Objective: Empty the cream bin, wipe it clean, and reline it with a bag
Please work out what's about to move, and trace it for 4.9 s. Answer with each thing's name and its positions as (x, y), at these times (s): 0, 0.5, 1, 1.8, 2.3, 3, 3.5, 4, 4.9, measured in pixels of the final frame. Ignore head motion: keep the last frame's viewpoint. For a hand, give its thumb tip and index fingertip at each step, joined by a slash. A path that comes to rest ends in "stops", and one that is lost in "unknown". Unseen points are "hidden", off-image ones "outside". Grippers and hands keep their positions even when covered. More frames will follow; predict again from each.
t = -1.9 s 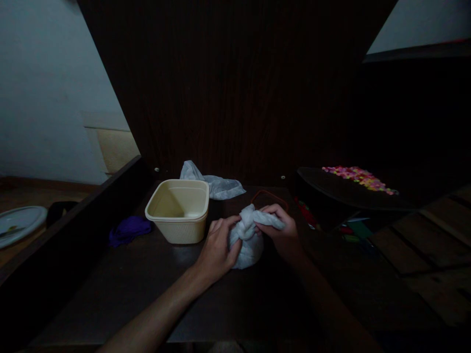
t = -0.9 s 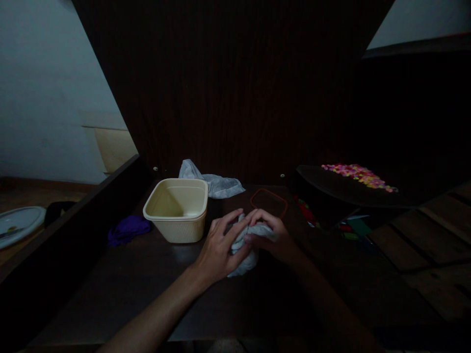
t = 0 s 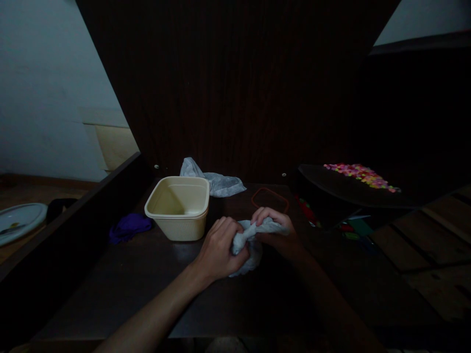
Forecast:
left hand: (243, 243)/(244, 239) (240, 246)/(242, 240) (239, 240)/(243, 235) (238, 238)/(256, 228) (237, 235)/(242, 225) (245, 238)/(247, 235) (242, 237)/(245, 243) (240, 237)/(239, 249) (247, 238)/(240, 219)
right hand: (255, 235)/(258, 228) (262, 229)/(265, 222) (266, 225)/(265, 216) (262, 212)/(264, 210) (275, 205)/(279, 207) (253, 216)/(252, 213) (259, 209)/(264, 219) (265, 207)/(268, 218) (265, 206)/(263, 210)

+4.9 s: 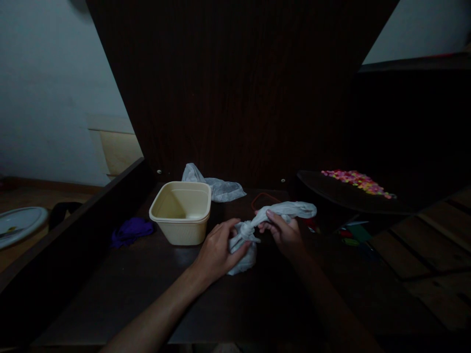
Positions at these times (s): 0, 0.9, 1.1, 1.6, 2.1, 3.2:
right hand: (265, 211)/(263, 215) (261, 215)/(260, 222) (262, 215)/(261, 221) (266, 212)/(264, 220) (274, 205)/(273, 211) (268, 209)/(273, 202)

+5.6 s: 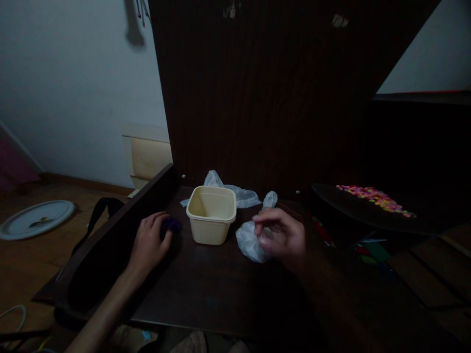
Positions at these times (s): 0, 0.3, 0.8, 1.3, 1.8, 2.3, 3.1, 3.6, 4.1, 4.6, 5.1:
purple cloth: (172, 226) (172, 225) (172, 224) (155, 197) (189, 216) (227, 222) (228, 220) (214, 214) (221, 216) (231, 218) (238, 231)
left hand: (169, 228)/(171, 219) (183, 230)/(181, 199) (159, 230)/(170, 220) (152, 200)/(152, 196) (188, 201)/(188, 202) (229, 226)/(220, 207) (209, 196)/(204, 185) (197, 193)/(194, 184) (208, 201)/(188, 169) (211, 215)/(189, 171) (205, 225)/(201, 195)
right hand: (254, 230)/(253, 215) (243, 210)/(245, 200) (219, 231)/(230, 185) (217, 237)/(222, 187) (206, 220)/(207, 192) (228, 204)/(225, 208) (234, 195)/(222, 204) (219, 216)/(211, 200) (219, 213)/(214, 198) (226, 210)/(221, 193) (245, 214)/(239, 218)

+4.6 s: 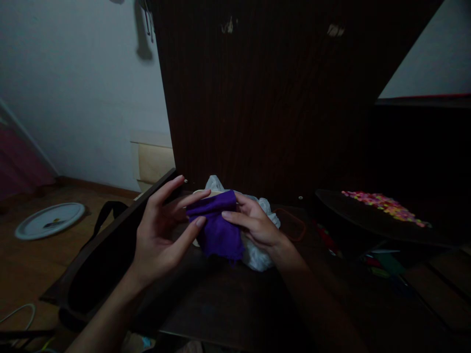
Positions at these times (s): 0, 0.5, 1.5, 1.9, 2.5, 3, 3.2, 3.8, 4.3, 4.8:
cream plastic bin: (199, 196) (199, 196) (199, 196) (199, 196) (199, 196) (199, 196) (199, 196) (199, 196) (213, 215) (220, 221)
purple cloth: (219, 225) (223, 237) (215, 221) (213, 223) (215, 227) (218, 216) (219, 215) (242, 198) (244, 196) (221, 219)
left hand: (206, 220)/(184, 177) (200, 231)/(194, 201) (195, 218)/(213, 221) (202, 214)/(211, 216) (214, 227)/(214, 220) (218, 228)/(207, 196) (218, 225)/(205, 194) (201, 226)/(188, 184) (212, 238)/(213, 204) (212, 239)/(211, 209)
right hand: (221, 216)/(217, 199) (238, 220)/(233, 224) (223, 208)/(226, 205) (218, 223)/(219, 208) (231, 223)/(214, 218) (226, 208)/(223, 200) (229, 203)/(223, 201) (246, 189)/(240, 186) (248, 188)/(243, 186) (226, 223)/(215, 221)

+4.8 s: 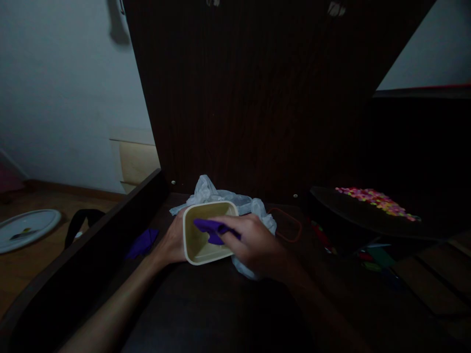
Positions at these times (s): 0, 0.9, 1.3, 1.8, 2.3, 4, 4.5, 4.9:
cream plastic bin: (210, 232) (211, 234) (211, 234) (209, 238) (209, 238) (211, 235) (213, 240) (212, 245)
purple cloth: (212, 229) (204, 257) (192, 260) (207, 229) (210, 228) (207, 259) (219, 246) (219, 239)
left hand: (204, 249)/(201, 214) (204, 251)/(198, 210) (202, 247)/(200, 213) (204, 250)/(200, 212) (205, 250)/(200, 211) (204, 248)/(200, 213) (208, 255)/(206, 219) (208, 263)/(203, 220)
right hand: (218, 234)/(205, 232) (215, 265)/(210, 259) (198, 271)/(195, 271) (211, 216)/(211, 221) (211, 220)/(202, 227) (219, 271)/(204, 269) (193, 322)/(204, 255) (185, 312)/(202, 248)

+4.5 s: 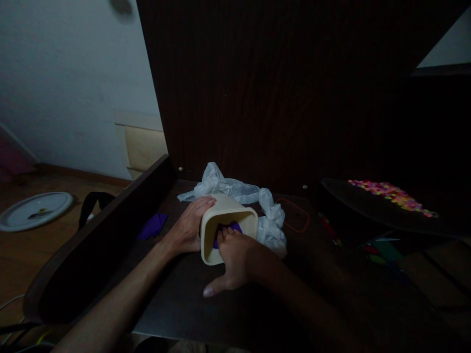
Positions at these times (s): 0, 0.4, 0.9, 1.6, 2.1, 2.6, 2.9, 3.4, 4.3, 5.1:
cream plastic bin: (226, 226) (225, 229) (223, 230) (224, 229) (221, 229) (219, 229) (219, 231) (221, 232) (222, 233) (225, 235)
purple cloth: (227, 232) (227, 225) hidden hidden (208, 233) (207, 241) (208, 248) (225, 244) (220, 231) (224, 233)
left hand: (216, 240)/(216, 205) (216, 247)/(213, 206) (214, 245)/(208, 211) (215, 241)/(210, 210) (212, 239)/(206, 208) (210, 239)/(205, 206) (210, 246)/(205, 207) (211, 249)/(208, 208) (214, 257)/(210, 213) (215, 259)/(213, 217)
right hand: (203, 300)/(212, 240) (195, 291)/(210, 233) (203, 277)/(201, 232) (197, 280)/(200, 245) (197, 291)/(196, 249) (204, 274)/(196, 241) (198, 267)/(197, 249) (200, 287)/(221, 244) (184, 295)/(207, 228) (190, 293)/(208, 242)

